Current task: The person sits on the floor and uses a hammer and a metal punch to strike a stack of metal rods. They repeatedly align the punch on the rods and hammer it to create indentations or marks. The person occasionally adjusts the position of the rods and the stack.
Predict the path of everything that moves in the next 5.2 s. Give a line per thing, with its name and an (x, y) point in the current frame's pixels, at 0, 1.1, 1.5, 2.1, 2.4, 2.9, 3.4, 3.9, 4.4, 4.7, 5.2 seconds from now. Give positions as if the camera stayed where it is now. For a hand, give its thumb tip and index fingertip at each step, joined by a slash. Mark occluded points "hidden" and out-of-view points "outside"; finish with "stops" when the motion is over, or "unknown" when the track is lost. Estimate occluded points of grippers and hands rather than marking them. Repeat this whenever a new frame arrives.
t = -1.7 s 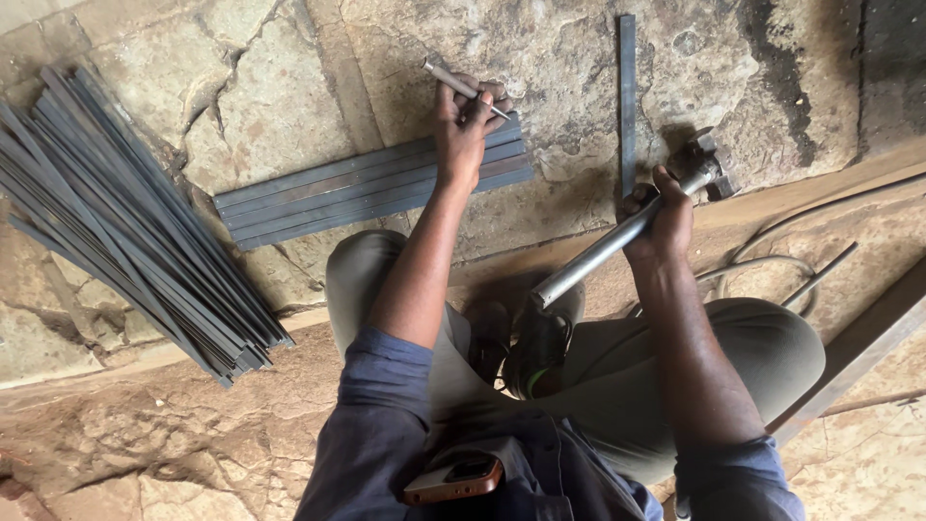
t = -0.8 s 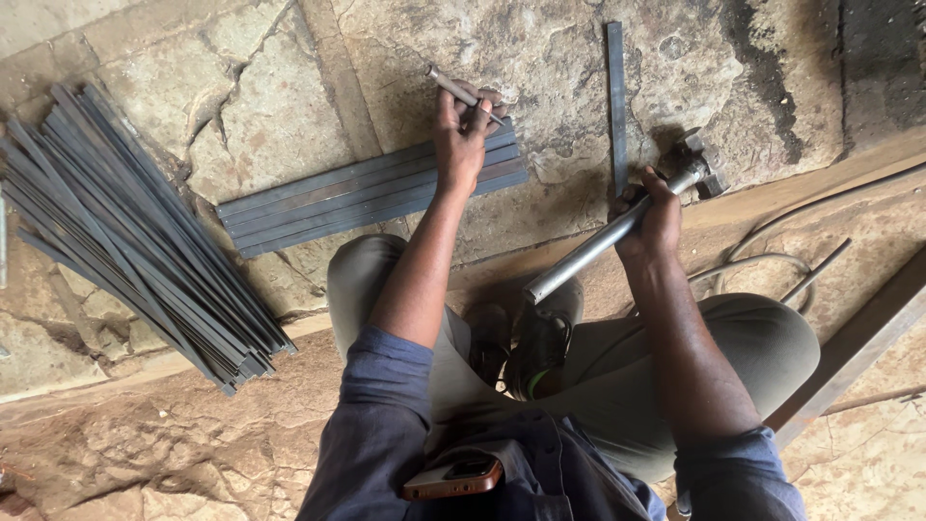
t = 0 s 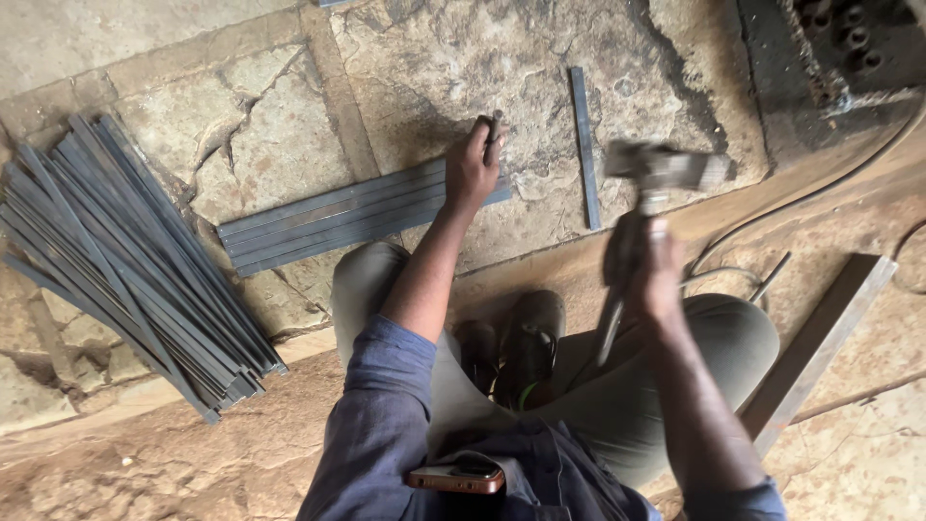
steel hammer with metal handle: (644, 224) (562, 223) (564, 218) (566, 217) (568, 217) (606, 188) (583, 180) (558, 243) (550, 237) stops
pointed metal punch: (492, 135) (447, 140) (448, 140) (449, 138) (453, 136) (487, 144) (504, 143) (440, 135) (452, 138) stops
left hand: (501, 134)/(501, 124) (464, 140)/(454, 133) (462, 140)/(455, 133) (465, 139)/(458, 131) (468, 136)/(463, 129) (497, 142)/(498, 143) (507, 146)/(511, 138) (459, 131)/(453, 127) (470, 139)/(465, 134) stops
right hand: (670, 221)/(634, 247) (570, 200)/(553, 231) (571, 198)/(553, 229) (573, 195)/(557, 228) (574, 195)/(560, 227) (607, 199)/(592, 215) (568, 209)/(576, 205) (534, 248)/(544, 255) (526, 247)/(534, 247) stops

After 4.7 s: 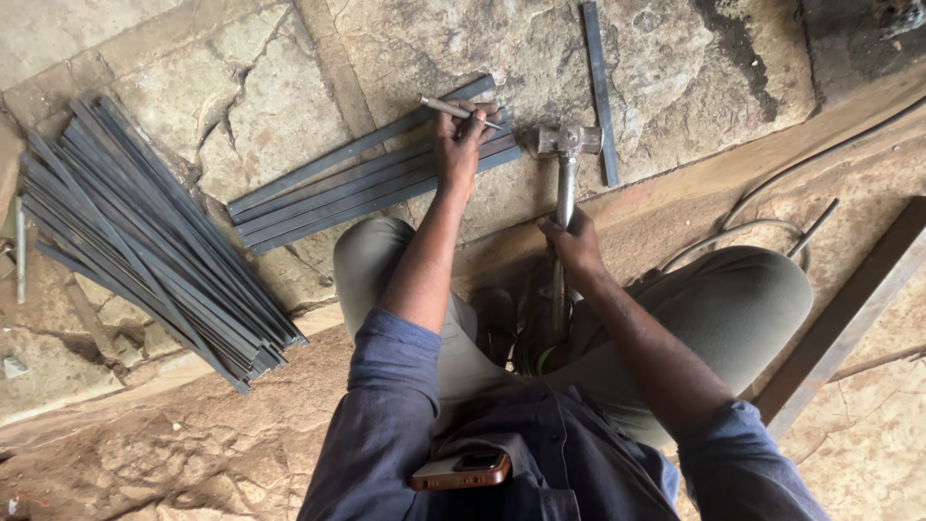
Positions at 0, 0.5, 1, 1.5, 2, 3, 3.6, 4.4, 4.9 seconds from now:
steel hammer with metal handle: (566, 210) (567, 209) (565, 210) (610, 189) (604, 145) (575, 212) (576, 211) (577, 212) (589, 225)
pointed metal punch: (460, 113) (462, 111) (467, 111) (495, 109) (517, 119) (464, 114) (466, 114) (488, 112) (482, 110)
left hand: (479, 114)/(473, 108) (482, 112)/(476, 106) (488, 110)/(485, 107) (510, 118)/(504, 117) (526, 122)/(516, 119) (483, 113)/(476, 107) (486, 113)/(479, 107) (505, 115)/(500, 112) (501, 112)/(489, 107)
right hand: (539, 222)/(547, 221) (541, 222)/(549, 222) (551, 209)/(545, 217) (611, 189)/(591, 211) (621, 143)/(620, 185) (576, 198)/(568, 224) (576, 197)/(569, 221) (577, 199)/(568, 224) (591, 218)/(577, 244)

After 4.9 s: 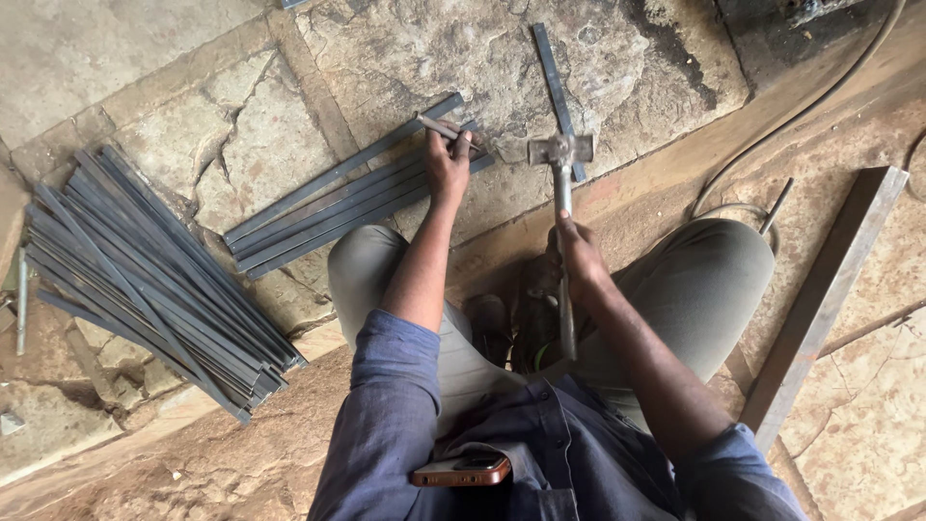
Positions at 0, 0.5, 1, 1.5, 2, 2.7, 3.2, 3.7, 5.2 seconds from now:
steel hammer with metal handle: (563, 220) (556, 250) (571, 218) (536, 167) (551, 242) (547, 241) (548, 240) (548, 238) (595, 147)
pointed metal punch: (450, 133) (447, 135) (462, 137) (475, 145) (423, 139) (444, 145) (445, 146) (446, 144) (424, 147)
left hand: (467, 133)/(456, 129) (466, 132)/(455, 127) (480, 138)/(471, 139) (486, 141)/(476, 147) (444, 129)/(435, 129) (462, 140)/(453, 139) (461, 140)/(454, 140) (463, 140)/(456, 139) (447, 137)/(441, 139)
right hand: (563, 213)/(555, 239) (557, 228)/(549, 254) (572, 221)/(565, 242) (553, 169)/(567, 162) (550, 224)/(546, 250) (544, 226)/(540, 252) (544, 226)/(540, 252) (545, 225)/(541, 251) (576, 160)/(584, 166)

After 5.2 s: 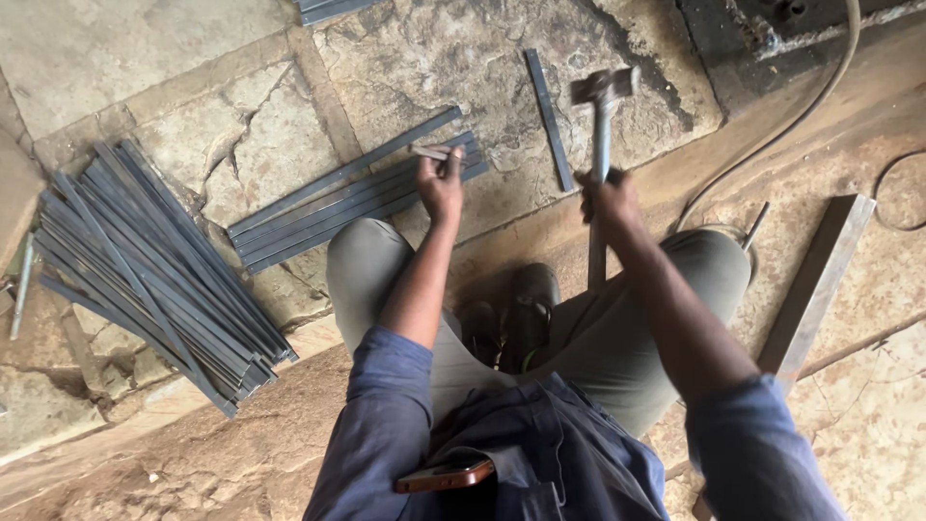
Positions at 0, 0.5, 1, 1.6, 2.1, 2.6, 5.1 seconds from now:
steel hammer with metal handle: (600, 159) (633, 125) (632, 141) stops
pointed metal punch: (438, 155) (454, 184) (530, 198) (588, 134) (621, 131) hidden hidden
left hand: (458, 149)/(452, 151) (470, 175)/(466, 182) (533, 237)/(520, 189) (371, 213)/(360, 185) (361, 309)/(359, 307) (376, 313)/(376, 311) (200, 497)/(163, 487)
right hand: (579, 176)/(586, 182) (618, 165)/(614, 134) (530, 202)/(523, 208) (569, 180)/(592, 153) (510, 231)/(510, 207) (495, 277)/(487, 253) unknown

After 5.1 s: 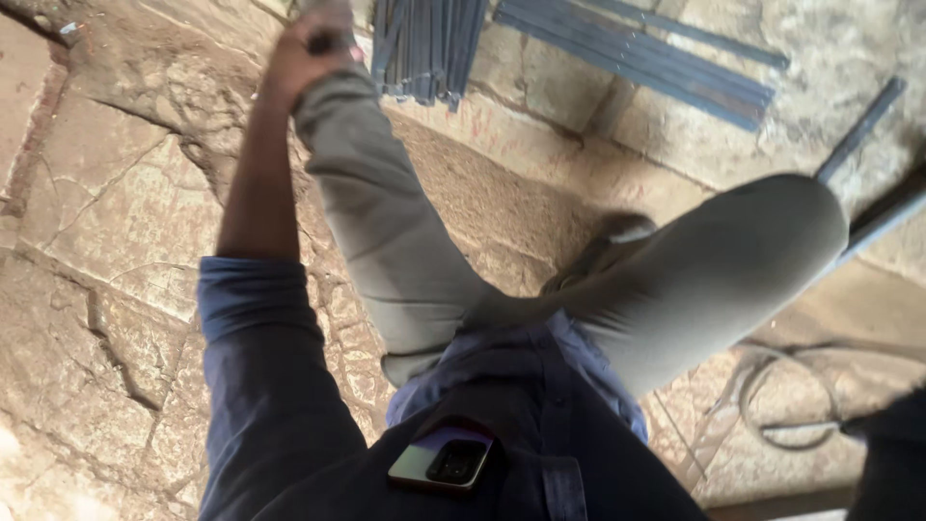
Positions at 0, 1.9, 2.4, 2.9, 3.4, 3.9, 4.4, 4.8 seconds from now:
small set of flat steel bars: (637, 51) hidden hidden (626, 64) (641, 63) (619, 76) (627, 74) (660, 82)

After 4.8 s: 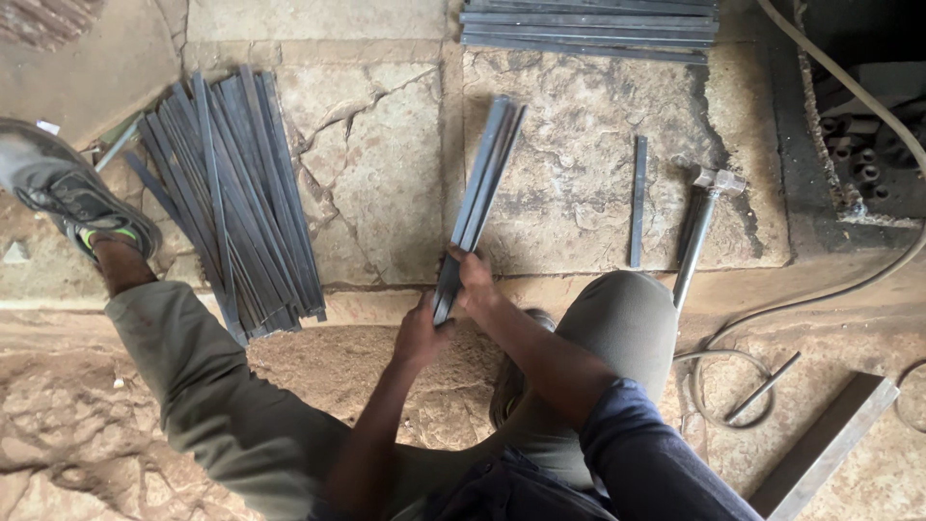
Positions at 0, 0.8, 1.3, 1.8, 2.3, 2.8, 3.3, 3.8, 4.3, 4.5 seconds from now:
small set of flat steel bars: (476, 207) (609, 83) (568, 39) stops
bundle of flat steel bars: hidden hidden hidden (216, 215) (203, 216) (187, 208) (205, 242) (383, 250) (456, 105) (458, 82)
left hand: (451, 321)/(438, 295) (453, 239)/(423, 176) (373, 264)/(343, 234) (252, 266)/(195, 291) (228, 266)/(204, 299) (227, 266)/(206, 293) (281, 275)/(243, 285) (437, 336)/(402, 311) (460, 220)/(441, 209) (468, 184)/(450, 180)
right hand: (451, 244)/(449, 248) (576, 76)/(572, 74) (419, 167)/(421, 158) (370, 248)/(368, 234) (357, 275)/(352, 255) (356, 275)/(349, 255) (346, 242)/(347, 241) (386, 183)/(350, 218) (397, 92)/(420, 108) (397, 101)/(418, 107)

